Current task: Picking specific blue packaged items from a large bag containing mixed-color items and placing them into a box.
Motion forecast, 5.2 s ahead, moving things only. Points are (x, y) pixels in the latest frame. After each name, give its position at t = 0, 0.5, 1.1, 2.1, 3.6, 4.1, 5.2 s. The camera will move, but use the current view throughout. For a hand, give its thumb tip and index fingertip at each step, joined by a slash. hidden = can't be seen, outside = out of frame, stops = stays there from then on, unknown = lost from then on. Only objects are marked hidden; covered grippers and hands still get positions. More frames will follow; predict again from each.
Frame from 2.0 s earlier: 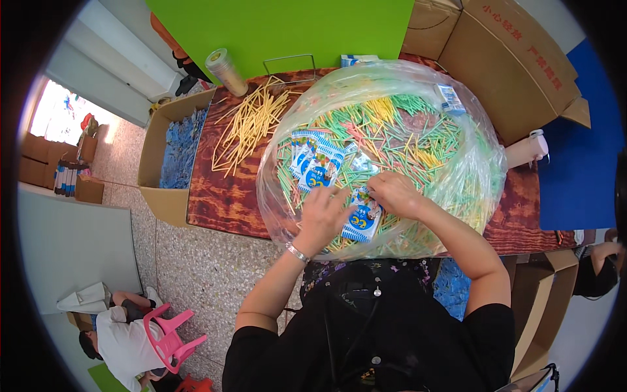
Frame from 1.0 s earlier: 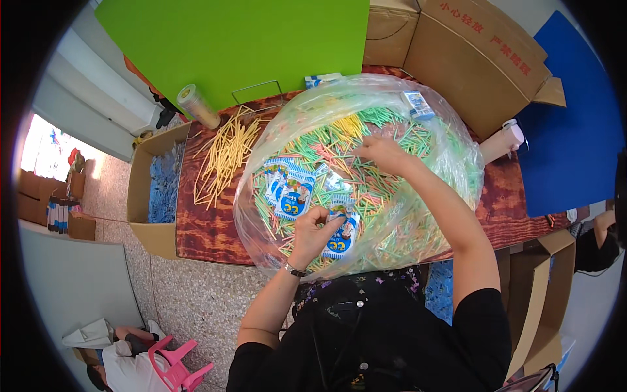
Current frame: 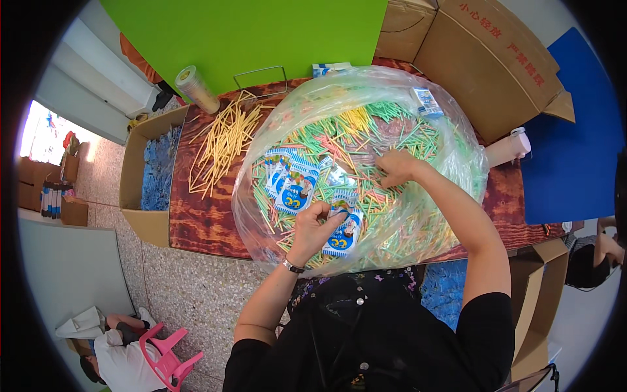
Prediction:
blue and white CC candy packet: (342, 205) (339, 203) (351, 174) (331, 189) (298, 186) (307, 189) (307, 189)
blue and white CC candy packet: (342, 234) (342, 234) (342, 234) (342, 234) (342, 234) (340, 218) (329, 217)
bunch of colored candy sticks: hidden (372, 164) (376, 169) (350, 172) hidden hidden hidden
left hand: (341, 216)/(331, 218) (340, 214)/(326, 218) (354, 174)/(355, 166) (338, 190)/(324, 190) (312, 212)/(311, 197) (321, 218)/(317, 202) (326, 215)/(319, 213)
right hand: (386, 185)/(387, 173) (378, 167)/(382, 164) (370, 181)/(363, 181) (363, 180)/(369, 168) (339, 214)/(348, 197) (359, 208)/(353, 202) (361, 169)/(359, 164)

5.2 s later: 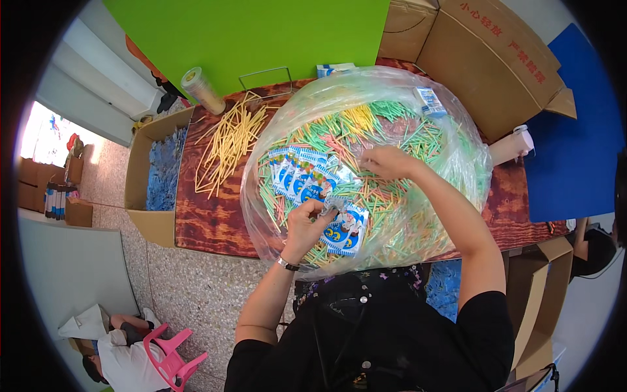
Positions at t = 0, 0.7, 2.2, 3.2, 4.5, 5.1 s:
blue and white CC candy packet: (336, 215) (340, 211) (338, 208) (340, 207) (333, 195) (335, 189)
bunch of colored candy sticks: hidden hidden hidden (371, 164) (343, 182) (335, 181)
left hand: (333, 213)/(326, 212) (337, 213)/(331, 211) (336, 213)/(327, 212) (336, 211)/(331, 210) (331, 197)/(322, 193) (341, 199)/(330, 181)
right hand: (368, 168)/(365, 163) (369, 199)/(369, 178) (377, 169)/(375, 147) (378, 161)/(380, 156) (359, 192)/(364, 182) (358, 185)/(344, 172)

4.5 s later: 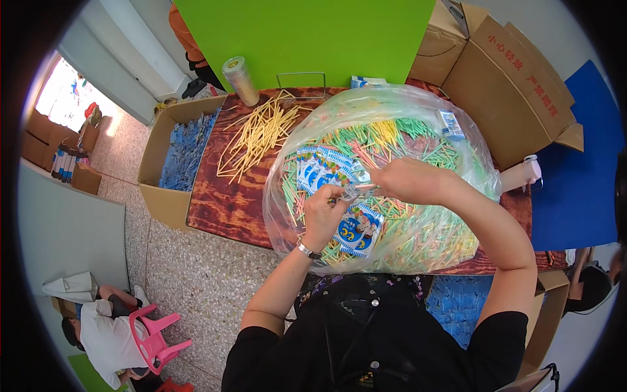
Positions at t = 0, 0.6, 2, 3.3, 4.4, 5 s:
blue and white CC candy packet: (353, 196) (355, 192) (339, 190) (342, 168) stops
blue and white CC candy packet: (358, 227) (358, 227) (354, 224) (359, 203) (357, 198) (365, 189)
bunch of green candy sticks: hidden hidden hidden hidden (395, 118) (411, 128)
left hand: (350, 198)/(342, 193) (360, 201)/(352, 183) (336, 209)/(337, 201) (360, 209)/(345, 210) (356, 204)/(344, 205) (366, 189)/(356, 191)
right hand: (380, 195)/(385, 187) (380, 186)/(370, 173) (367, 213)/(377, 205) (397, 157)/(390, 149) (394, 120)/(399, 119) (411, 131)/(415, 132)

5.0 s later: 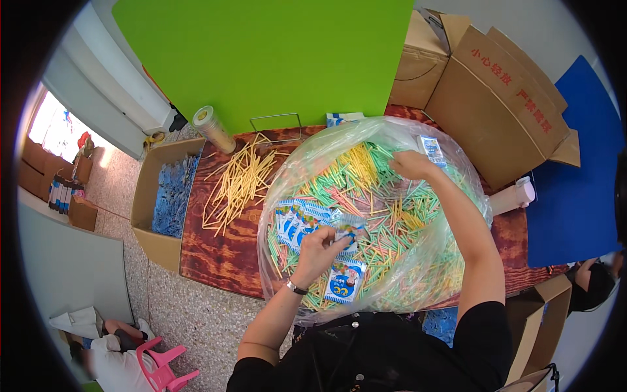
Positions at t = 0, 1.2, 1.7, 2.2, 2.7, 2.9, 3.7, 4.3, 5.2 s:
blue and white CC candy packet: (347, 236) (352, 216) (346, 223) (342, 224) (325, 229) (320, 244) (323, 245) (325, 229) (325, 229)
blue and white CC candy packet: (345, 280) (345, 280) (345, 280) (345, 280) (345, 280) (345, 280) (347, 275) (350, 249) (345, 241)
bunch of green candy sticks: (394, 162) (382, 196) (354, 217) (340, 220) hidden hidden hidden hidden hidden
left hand: (346, 239)/(337, 242) (350, 227)/(339, 225) (351, 229)/(342, 221) (349, 236)/(339, 220) (329, 244)/(322, 228) (323, 258)/(314, 240) (315, 268)/(323, 254) (350, 257)/(341, 258) (347, 243)/(333, 247)
right hand: (393, 165)/(398, 165) (386, 206)/(389, 197) (376, 217)/(375, 209) (358, 223)/(334, 196) (344, 218)/(339, 207) (333, 241)/(328, 229) (354, 264)/(360, 255) (359, 247)/(360, 238) (387, 160)/(394, 158)

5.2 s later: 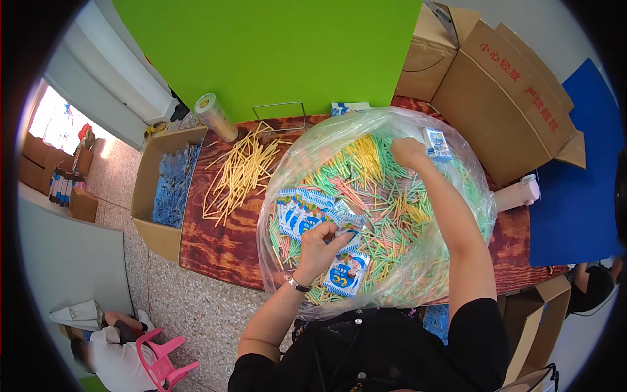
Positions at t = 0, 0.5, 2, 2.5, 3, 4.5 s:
blue and white CC candy packet: (348, 233) (355, 214) (316, 246) (320, 246) (329, 251) (329, 251)
blue and white CC candy packet: (346, 272) (346, 272) (346, 272) (345, 266) (351, 249) (348, 220)
bunch of green candy sticks: (396, 160) (397, 183) hidden hidden hidden hidden
left hand: (350, 236)/(336, 240) (352, 216)/(342, 218) (320, 261)/(323, 249) (320, 257)/(331, 243) (343, 257)/(338, 247) (342, 231)/(341, 223)
right hand: (392, 152)/(398, 151) (398, 190)/(399, 184) (336, 242)/(340, 226) (360, 253)/(365, 247) (361, 249)/(362, 240) (399, 172)/(393, 178)

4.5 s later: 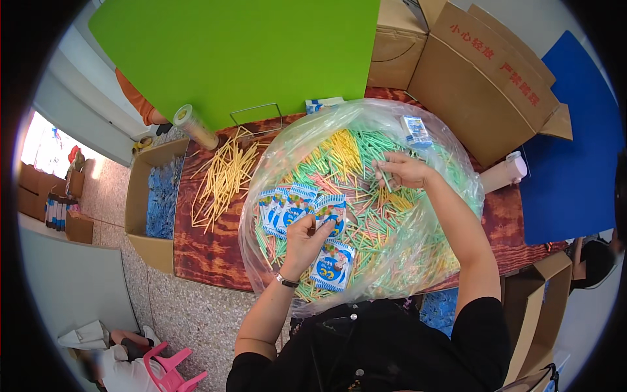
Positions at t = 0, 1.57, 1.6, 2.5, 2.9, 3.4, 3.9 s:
blue and white CC candy packet: (330, 215) (329, 220) (329, 220) (213, 185) (214, 208) (272, 216) (311, 227)
bunch of green candy sticks: (384, 176) (363, 190) (364, 191) hidden hidden hidden hidden
left hand: (326, 226)/(325, 219) (330, 222)/(335, 213) (330, 222)/(334, 214) (216, 191)/(217, 184) (218, 214)/(216, 205) (277, 225)/(277, 214) (313, 234)/(314, 231)
right hand: (379, 161)/(374, 168) (351, 202)/(355, 188) (350, 202)/(354, 188) (372, 160)/(380, 155) (384, 149)/(389, 146) (376, 168)/(386, 174) (382, 187)/(382, 185)

